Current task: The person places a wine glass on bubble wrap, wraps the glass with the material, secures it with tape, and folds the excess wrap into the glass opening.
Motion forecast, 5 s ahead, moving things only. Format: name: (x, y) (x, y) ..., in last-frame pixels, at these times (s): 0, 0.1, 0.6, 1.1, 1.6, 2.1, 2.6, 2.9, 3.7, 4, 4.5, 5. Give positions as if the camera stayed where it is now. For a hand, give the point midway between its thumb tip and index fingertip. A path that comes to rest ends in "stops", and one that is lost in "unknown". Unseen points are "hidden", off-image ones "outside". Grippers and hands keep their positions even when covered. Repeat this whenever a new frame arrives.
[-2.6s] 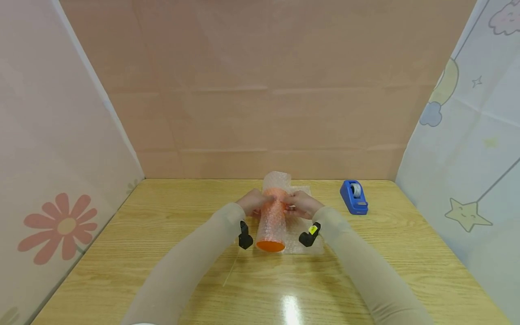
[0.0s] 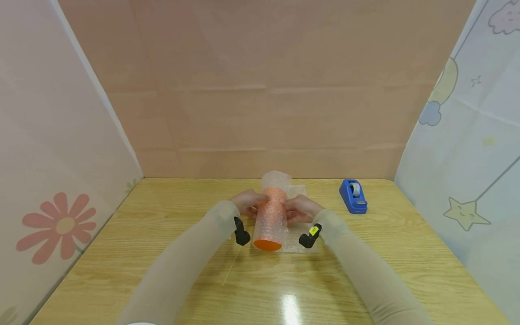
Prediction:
right hand: (283, 206) (284, 207) (288, 207) (288, 207) (296, 196) (292, 200) (286, 199) (290, 198) (286, 205) stops

